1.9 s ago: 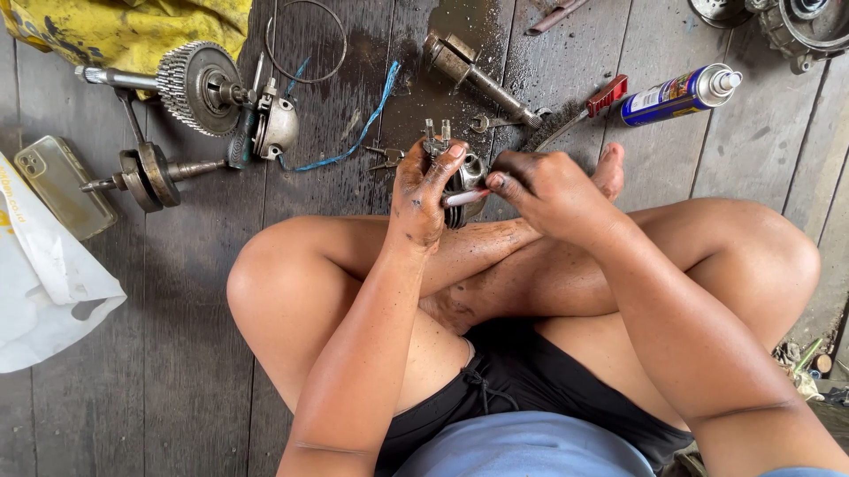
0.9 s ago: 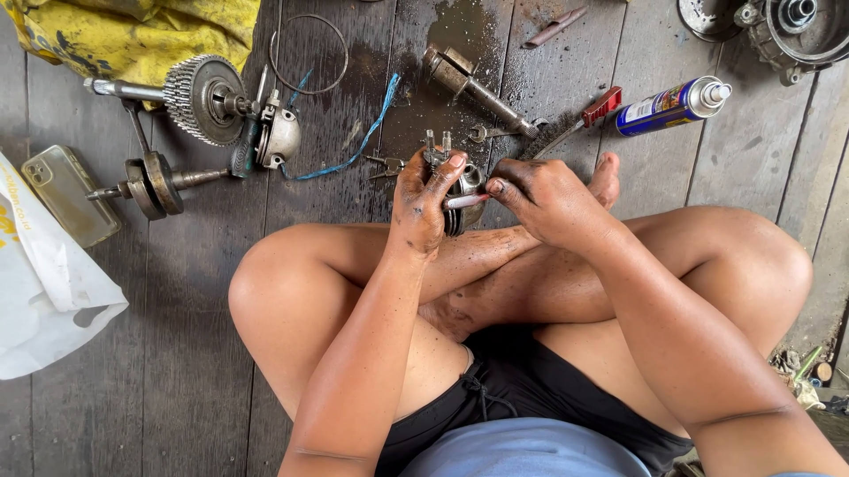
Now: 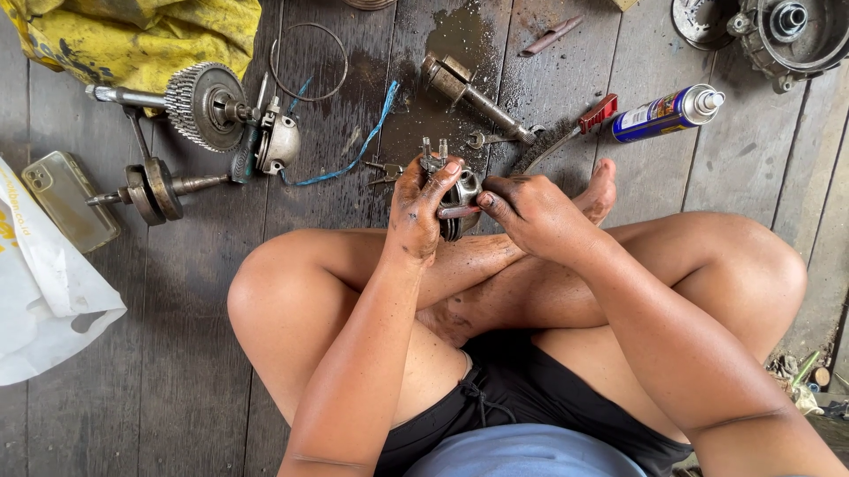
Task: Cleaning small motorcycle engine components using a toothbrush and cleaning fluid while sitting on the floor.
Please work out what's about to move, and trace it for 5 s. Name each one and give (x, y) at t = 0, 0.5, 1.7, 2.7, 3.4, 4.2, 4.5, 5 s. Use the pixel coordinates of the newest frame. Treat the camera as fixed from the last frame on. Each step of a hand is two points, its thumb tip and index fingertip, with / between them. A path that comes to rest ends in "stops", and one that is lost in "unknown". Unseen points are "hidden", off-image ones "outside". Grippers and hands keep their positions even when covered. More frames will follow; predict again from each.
red and white toothbrush: (480, 208) (482, 207) (489, 204) (479, 217) (502, 188) (500, 168) (492, 182) (492, 184)
left hand: (456, 164)/(457, 163) (455, 165)/(455, 163) (450, 167)/(452, 166) (456, 166)/(455, 164) (457, 171)/(464, 174) (440, 158)/(443, 149) (430, 162)/(445, 171) (431, 160)/(435, 157)
right hand: (485, 196)/(483, 202) (486, 190)/(490, 189) (489, 196)/(505, 194) (481, 204)/(481, 203) (507, 175)/(513, 183) (503, 160)/(515, 185) (501, 176)/(517, 187) (499, 178)/(516, 185)

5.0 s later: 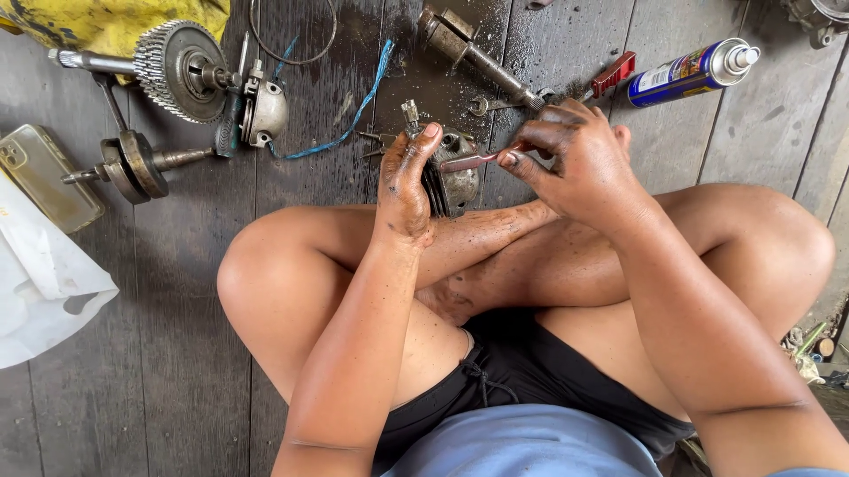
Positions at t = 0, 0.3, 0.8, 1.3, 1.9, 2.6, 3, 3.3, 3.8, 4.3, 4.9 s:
red and white toothbrush: (494, 156) (492, 166) (493, 156) (497, 161) (491, 166) (489, 172) (493, 173) (492, 174) (494, 173) (494, 169) (491, 165)
left hand: (428, 131)/(433, 127) (429, 132)/(436, 133) (435, 133)/(435, 130) (447, 132)/(449, 132) (449, 136)/(449, 137) (459, 141)/(456, 143) (472, 140)/(463, 145) (476, 140)/(466, 145) (478, 138)/(470, 143) (472, 135)/(468, 141) (464, 136)/(461, 141)
right hand: (501, 150)/(520, 157) (487, 165)/(515, 159) (501, 154)/(523, 167) (489, 173)/(511, 171) (486, 174)/(505, 168) (485, 179)/(504, 174) (476, 186)/(507, 183) (479, 184)/(506, 183) (477, 185)/(506, 181) (489, 170)/(501, 175) (495, 161)/(502, 165)

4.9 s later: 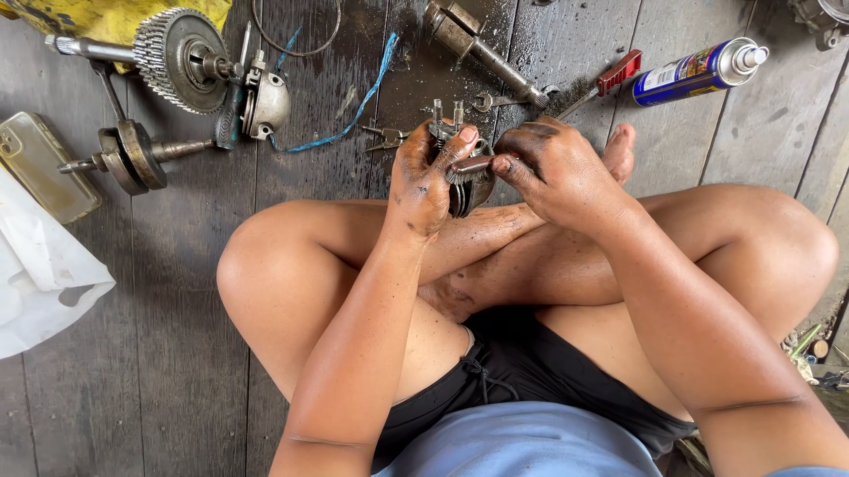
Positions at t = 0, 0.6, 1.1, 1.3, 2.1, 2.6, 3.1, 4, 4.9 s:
left hand: (469, 130)/(465, 136) (481, 129)/(473, 135) (484, 132)/(473, 137) (482, 132)/(473, 139) (488, 129)/(476, 135) (483, 129)/(476, 134) (474, 127)/(468, 136) (473, 127)/(469, 134) (456, 129)/(465, 127)
right hand: (499, 157)/(506, 160) (489, 166)/(504, 171) (483, 169)/(510, 172) (486, 169)/(507, 173) (473, 187)/(508, 174) (481, 171)/(508, 172) (482, 172)/(509, 172) (483, 173)/(507, 173) (490, 153)/(499, 151)

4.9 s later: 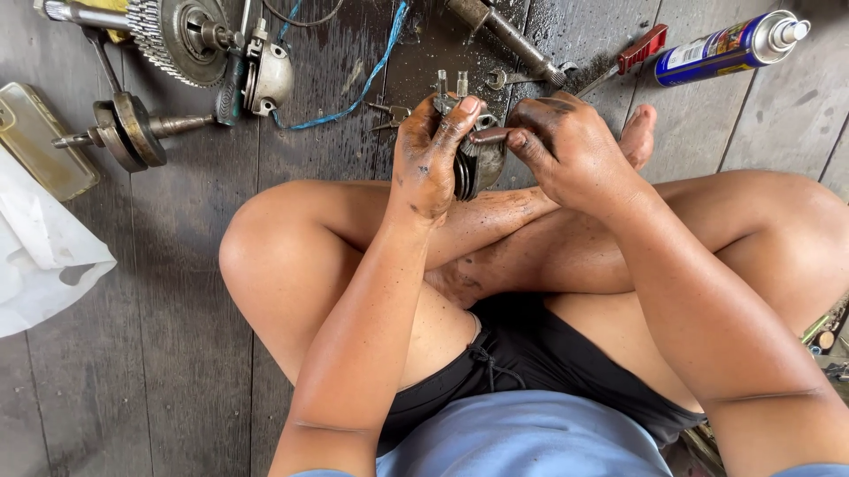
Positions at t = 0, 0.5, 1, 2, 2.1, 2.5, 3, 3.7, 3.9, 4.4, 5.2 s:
left hand: (468, 109)/(477, 108) (473, 110)/(472, 118) (473, 107)/(473, 112) (477, 110)/(471, 118) (479, 109)/(471, 117) (477, 110)/(470, 117) (481, 109)/(473, 119) (477, 105)/(474, 116) (482, 105)/(476, 111) stops
right hand: (502, 136)/(511, 134) (510, 132)/(516, 140) (501, 141)/(515, 144) (497, 146)/(507, 149) (495, 145)/(509, 149) (501, 146)/(510, 154) (495, 147)/(517, 153) stops

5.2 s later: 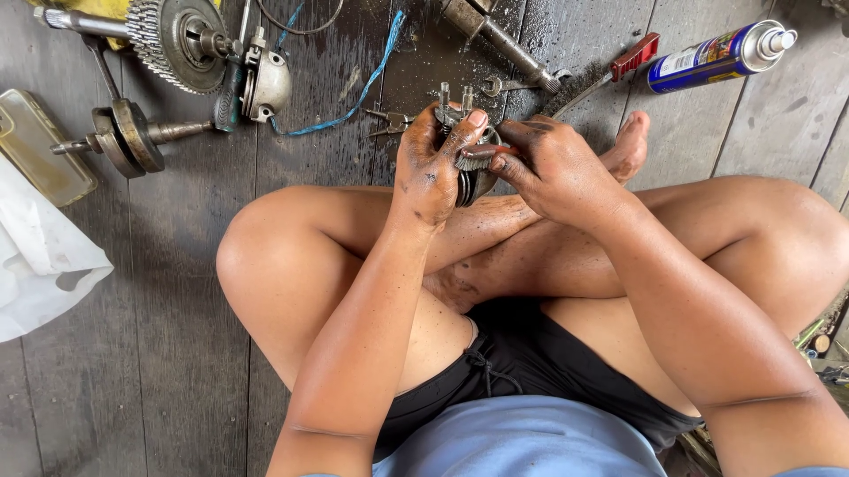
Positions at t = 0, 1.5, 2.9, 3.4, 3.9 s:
red and white toothbrush: (504, 150) (508, 131) (499, 141) stops
left hand: (483, 114)/(480, 123) (467, 109)/(479, 114) (458, 102)/(462, 114) (466, 105)/(465, 121) (472, 109)/(468, 125)
right hand: (491, 157)/(517, 162) (512, 130)/(528, 137) (502, 135)/(512, 151) (494, 144)/(512, 154) (498, 152)/(510, 155)

